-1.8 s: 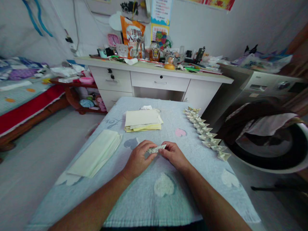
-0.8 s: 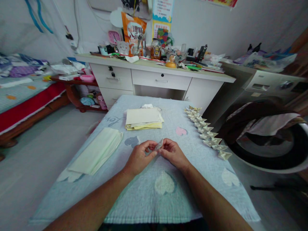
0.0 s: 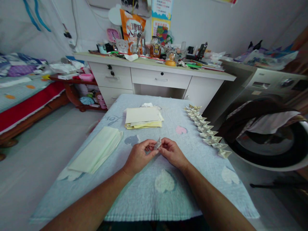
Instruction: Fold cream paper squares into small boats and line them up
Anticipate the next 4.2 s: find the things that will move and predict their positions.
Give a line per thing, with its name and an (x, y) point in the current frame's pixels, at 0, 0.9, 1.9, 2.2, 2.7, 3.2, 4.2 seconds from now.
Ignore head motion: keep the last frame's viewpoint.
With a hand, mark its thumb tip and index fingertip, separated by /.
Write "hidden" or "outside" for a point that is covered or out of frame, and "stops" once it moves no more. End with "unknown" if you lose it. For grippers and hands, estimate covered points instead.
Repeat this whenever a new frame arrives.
left hand: (158, 151)/(158, 145) (156, 152)/(158, 146) (155, 150)/(157, 148) (154, 148)/(155, 147) (156, 149)/(156, 149) (154, 149)/(156, 147) (155, 150)/(157, 151)

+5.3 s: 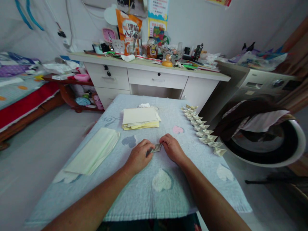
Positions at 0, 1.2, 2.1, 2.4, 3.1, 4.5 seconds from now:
small cream paper boat: (156, 148) (215, 149) (214, 149) (219, 152) stops
left hand: (151, 153)/(156, 150) (150, 152)/(154, 145) (151, 153)/(155, 148) (148, 149)/(151, 145) (138, 139)/(140, 135) (132, 136)/(128, 127)
right hand: (165, 143)/(159, 144) (217, 145)/(214, 147) (216, 142)/(212, 142) (177, 144)/(175, 144) (147, 127)/(142, 123) (134, 125)/(135, 126)

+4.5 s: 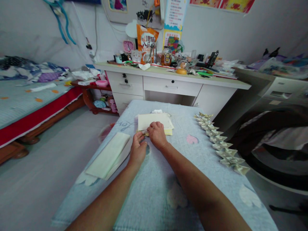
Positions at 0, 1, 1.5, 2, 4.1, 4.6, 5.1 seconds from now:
cream paper square: hidden hidden hidden (149, 133) (169, 154) (170, 154) (170, 160)
right hand: (147, 131)/(148, 132) (147, 133)/(148, 133) (148, 131)/(149, 131) (154, 135)/(152, 134) (179, 160)/(183, 142) (178, 160)/(183, 141) (179, 170)/(176, 166)

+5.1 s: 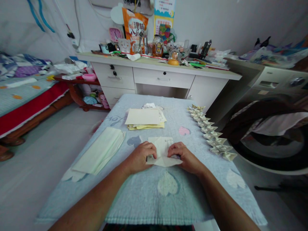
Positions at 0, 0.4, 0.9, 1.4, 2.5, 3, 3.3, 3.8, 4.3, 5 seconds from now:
left hand: (154, 163)/(156, 161) (155, 161)/(154, 162) (155, 154)/(150, 157) (153, 152)/(146, 157) (151, 153)/(155, 151) (155, 157)/(155, 150) (155, 157)/(154, 149) (155, 156)/(154, 149) (155, 154)/(153, 152) (153, 156)/(156, 146)
right hand: (170, 161)/(168, 157) (172, 158)/(169, 159) (171, 152)/(174, 158) (170, 153)/(175, 157) (170, 152)/(175, 157) (170, 152)/(174, 156) (170, 152)/(174, 156) (170, 151)/(174, 156) (170, 151)/(175, 156) (167, 154)/(165, 154)

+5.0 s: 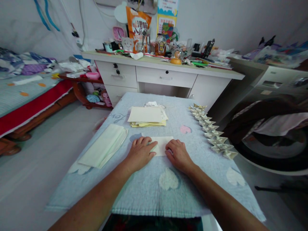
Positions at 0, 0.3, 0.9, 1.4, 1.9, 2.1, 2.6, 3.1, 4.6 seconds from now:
left hand: (154, 153)/(158, 143) (151, 154)/(157, 143) (148, 155)/(157, 143) (147, 154)/(156, 143) (148, 154)/(158, 146) (152, 148)/(154, 141) (154, 144)/(152, 133) (154, 142)/(152, 141) (154, 140)/(152, 141)
right hand: (168, 151)/(166, 151) (158, 151)/(165, 147) (160, 153)/(167, 141) (179, 154)/(183, 139) (168, 143)/(169, 134) (166, 145)/(167, 137) (169, 145)/(169, 141) (173, 140)/(172, 144) (172, 139)/(174, 146)

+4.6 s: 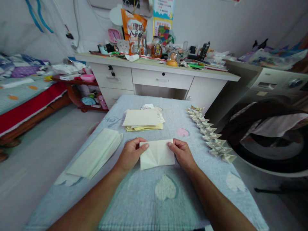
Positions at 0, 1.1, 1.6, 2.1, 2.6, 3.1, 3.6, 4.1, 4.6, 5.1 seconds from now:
cream paper square: (157, 154) (156, 152) (156, 153) (156, 153) (155, 153) (156, 153) (156, 154) (159, 149) (158, 141) (157, 141)
left hand: (149, 145)/(148, 146) (146, 142)/(146, 143) (146, 144)/(147, 146) (147, 148)/(151, 149) (148, 164)/(152, 148) (147, 166)/(151, 148) (146, 166)/(152, 148) (150, 154)/(145, 131) (153, 147)/(150, 136) (150, 144)/(148, 138)
right hand: (169, 144)/(171, 151) (167, 143)/(171, 151) (165, 146)/(168, 150) (166, 148)/(162, 149) (149, 159)/(161, 150) (166, 162)/(173, 136) (164, 151)/(165, 141) (170, 146)/(169, 141) (168, 144)/(169, 137) (170, 149)/(172, 134)

